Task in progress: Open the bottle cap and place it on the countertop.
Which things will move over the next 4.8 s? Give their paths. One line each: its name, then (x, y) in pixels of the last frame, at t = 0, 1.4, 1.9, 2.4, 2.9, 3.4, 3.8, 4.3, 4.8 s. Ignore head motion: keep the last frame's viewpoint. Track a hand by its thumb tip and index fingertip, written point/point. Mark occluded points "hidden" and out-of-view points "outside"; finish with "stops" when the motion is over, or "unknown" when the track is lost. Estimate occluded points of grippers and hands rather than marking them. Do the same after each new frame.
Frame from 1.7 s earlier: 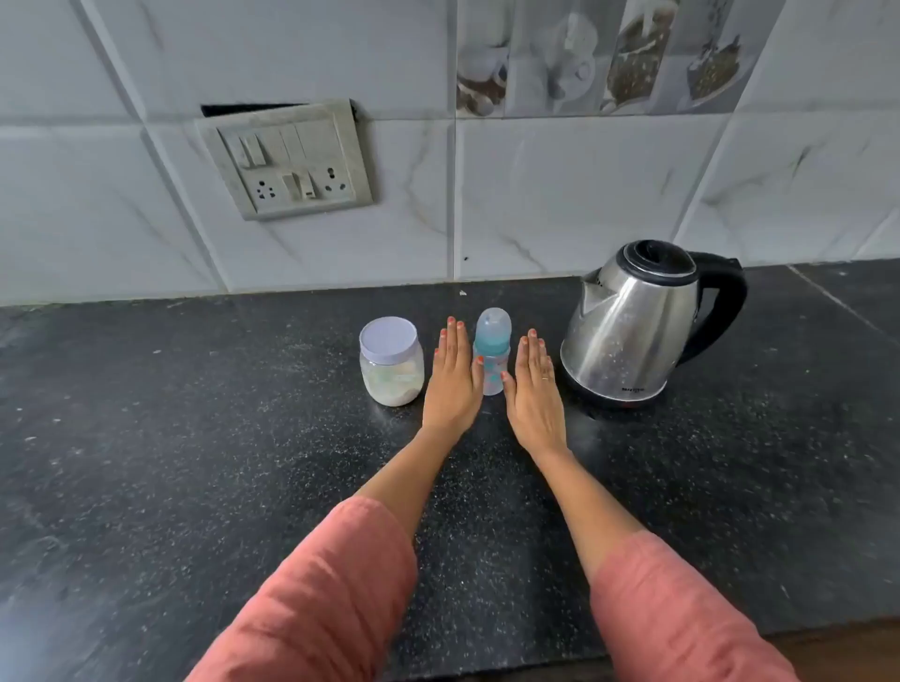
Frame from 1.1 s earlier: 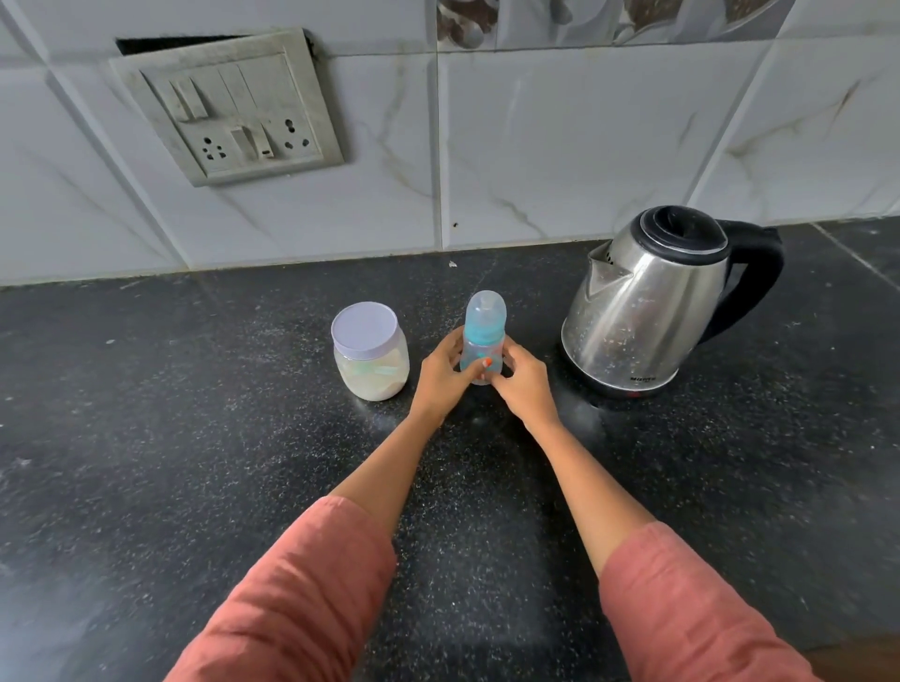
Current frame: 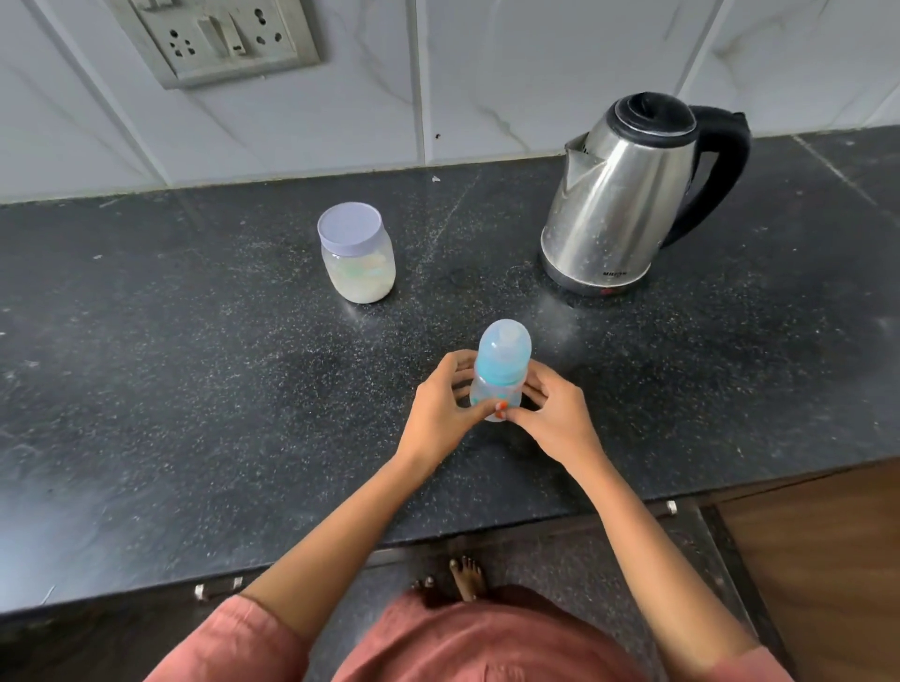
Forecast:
blue and clear bottle cap: (503, 352) (497, 364) (499, 362) (494, 371) (497, 368) (497, 368) (500, 361) (499, 363) (539, 327)
left hand: (505, 402)/(483, 357) (515, 411)/(504, 378) (511, 412)/(502, 369) (511, 412)/(496, 370) (511, 413)/(495, 368) (514, 415)/(497, 368) (511, 415)/(497, 367) (509, 416)/(500, 369) (511, 416)/(500, 359)
right hand: (492, 411)/(502, 362) (488, 388)/(486, 342) (477, 393)/(475, 317) (491, 399)/(465, 374) (511, 374)/(472, 367) (515, 377)/(466, 365) (484, 371)/(477, 330) (482, 378)/(473, 330) (533, 329)/(527, 288)

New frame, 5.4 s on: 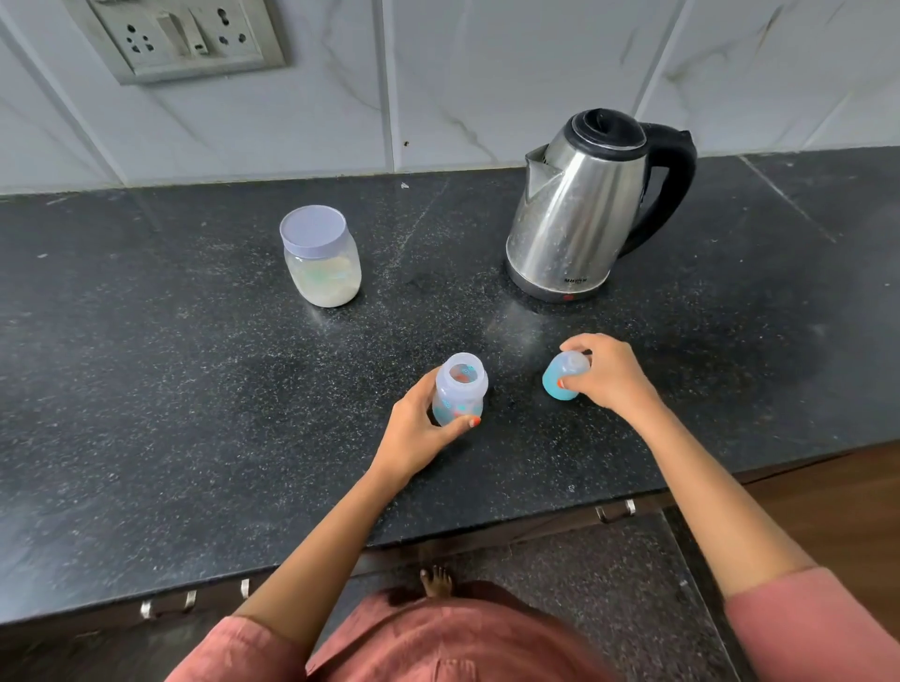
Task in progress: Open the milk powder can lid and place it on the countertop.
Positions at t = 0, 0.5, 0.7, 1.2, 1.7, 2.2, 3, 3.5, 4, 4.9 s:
clear milk powder jar: (325, 271) (325, 271) (325, 271) (328, 271) (325, 287) (304, 374) (293, 413) (278, 411) (285, 417) (297, 416)
lavender jar lid: (314, 229) (314, 229) (314, 229) (314, 228) (313, 238) (291, 323) (275, 366) (269, 369) (274, 387) (275, 368)
left hand: (473, 420)/(458, 369) (435, 408)/(417, 351) (377, 350)/(355, 315) (334, 285)/(291, 241) (336, 300)/(290, 243) (317, 393)/(269, 316) (332, 443)/(289, 362) (324, 427)/(282, 350) (322, 432)/(299, 366) (329, 434)/(294, 352)
right hand: (560, 381)/(563, 346) (519, 342)/(518, 309) (455, 308)/(453, 285) (342, 277)/(350, 224) (336, 289)/(341, 231) (312, 380)/(327, 302) (265, 416)/(303, 313) (262, 400)/(263, 330) (302, 412)/(248, 392) (246, 399)/(265, 331)

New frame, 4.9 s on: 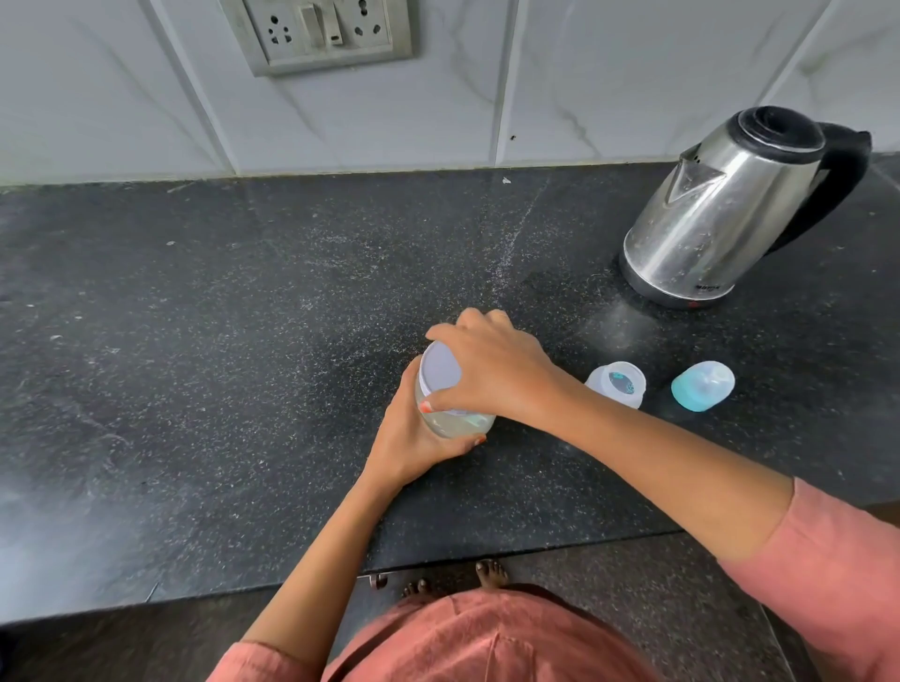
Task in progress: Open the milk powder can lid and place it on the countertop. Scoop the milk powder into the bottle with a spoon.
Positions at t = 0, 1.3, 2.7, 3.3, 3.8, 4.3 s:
clear milk powder jar: (456, 418) (455, 418) (459, 389) (466, 400) (467, 408) (469, 416)
lavender jar lid: (446, 370) (447, 371) (449, 319) stops
right hand: (418, 399)/(424, 331) (439, 406)/(419, 331) (444, 347)/(434, 297) (493, 352)/(482, 358) (489, 411)/(482, 413) (482, 417)/(478, 403)

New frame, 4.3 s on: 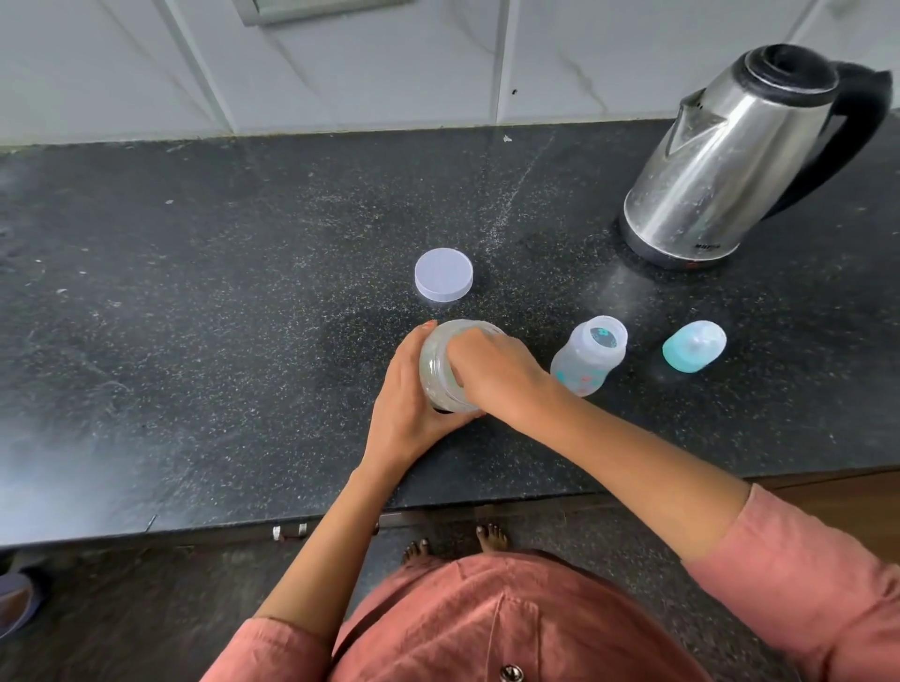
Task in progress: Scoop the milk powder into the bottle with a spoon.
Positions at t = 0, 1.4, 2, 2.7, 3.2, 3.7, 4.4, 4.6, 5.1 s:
mint green scoop spoon: hidden hidden hidden (447, 378) (444, 378) (439, 383) (436, 380) (439, 385) (468, 366)
right hand: (462, 369)/(460, 356) (476, 331)/(473, 339) (463, 348)/(463, 359) (462, 361)/(460, 371) (457, 364)/(451, 368) (452, 376)/(445, 381) (447, 374)/(441, 376) (452, 381)/(446, 385) (499, 364)/(495, 358)

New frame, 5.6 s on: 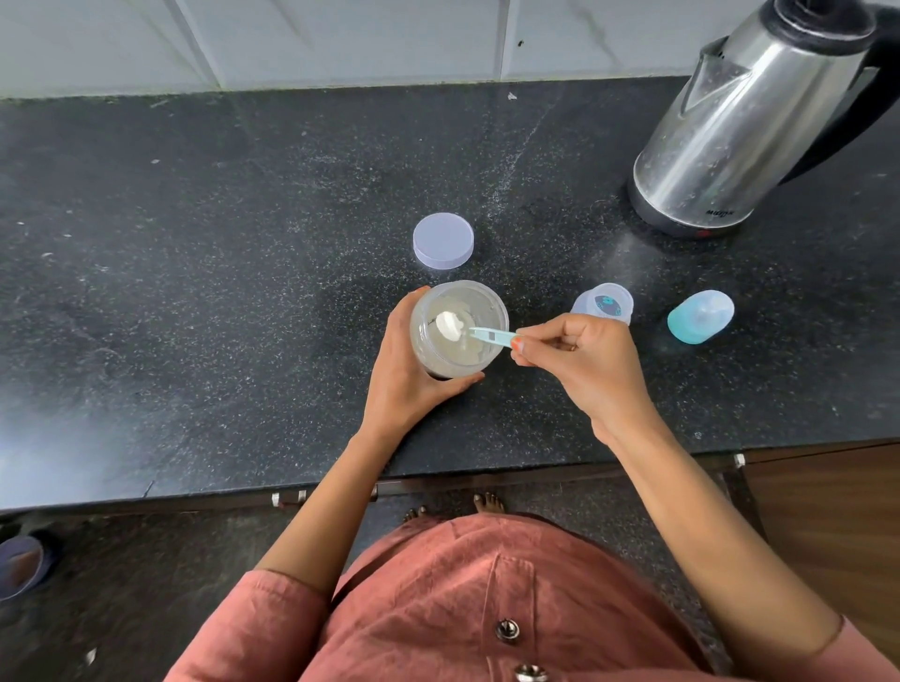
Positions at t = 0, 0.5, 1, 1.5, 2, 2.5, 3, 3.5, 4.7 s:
clear baby bottle: (603, 305) (603, 305) (603, 305) (603, 305) (603, 305) (603, 305) (600, 323) (596, 330) (377, 316)
clear milk powder jar: (458, 330) (456, 328) (454, 326) (438, 315) (439, 316) (446, 319) stops
mint green scoop spoon: (478, 332) (478, 329) (483, 324) (469, 300) (470, 271) (483, 261) (487, 258) (489, 257) (478, 244)
left hand: (478, 376)/(426, 292) (479, 375)/(426, 293) (477, 373)/(426, 291) (476, 360)/(418, 275) (466, 357)/(401, 274) (496, 345)/(497, 328) (614, 351)/(570, 281) (608, 354)/(593, 293) (419, 333)/(382, 271)
right hand: (515, 343)/(513, 333) (516, 340)/(514, 331) (523, 336)/(521, 329) (511, 298)/(507, 291) (507, 255)/(500, 249) (519, 244)/(512, 235) (525, 234)/(515, 231) (525, 233)/(514, 229) (524, 235)/(520, 225)

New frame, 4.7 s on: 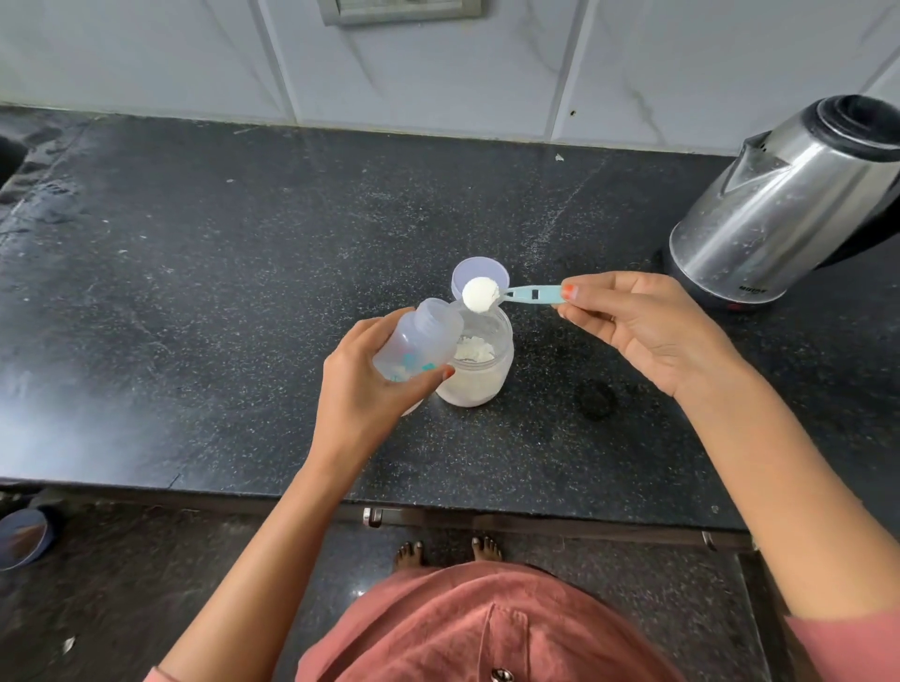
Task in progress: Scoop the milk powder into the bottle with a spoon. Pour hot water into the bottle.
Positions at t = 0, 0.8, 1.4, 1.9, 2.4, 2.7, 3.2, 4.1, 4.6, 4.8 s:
clear baby bottle: (418, 349) (432, 336) (435, 336) (431, 339) (429, 337) (427, 339) (406, 350) (407, 375) (521, 400) (601, 382)
mint green scoop spoon: (517, 294) (501, 289) (486, 297) (483, 289) (479, 301) (488, 302) (490, 328) (482, 349) (471, 351) (471, 351)
left hand: (451, 369)/(425, 307) (470, 349)/(446, 296) (471, 346)/(450, 295) (474, 348)/(449, 297) (473, 348)/(445, 290) (467, 350)/(443, 291) (441, 367)/(413, 313) (447, 410)/(424, 337) (545, 440)/(530, 361) (625, 412)/(601, 342)
right hand: (562, 291)/(559, 283) (538, 292)/(541, 281) (534, 311)/(535, 313) (535, 310)/(535, 314) (530, 321)/(530, 326) (528, 324)/(529, 318) (528, 328)/(523, 324) (500, 331)/(498, 327) (572, 338)/(569, 333) (641, 331)/(642, 322)

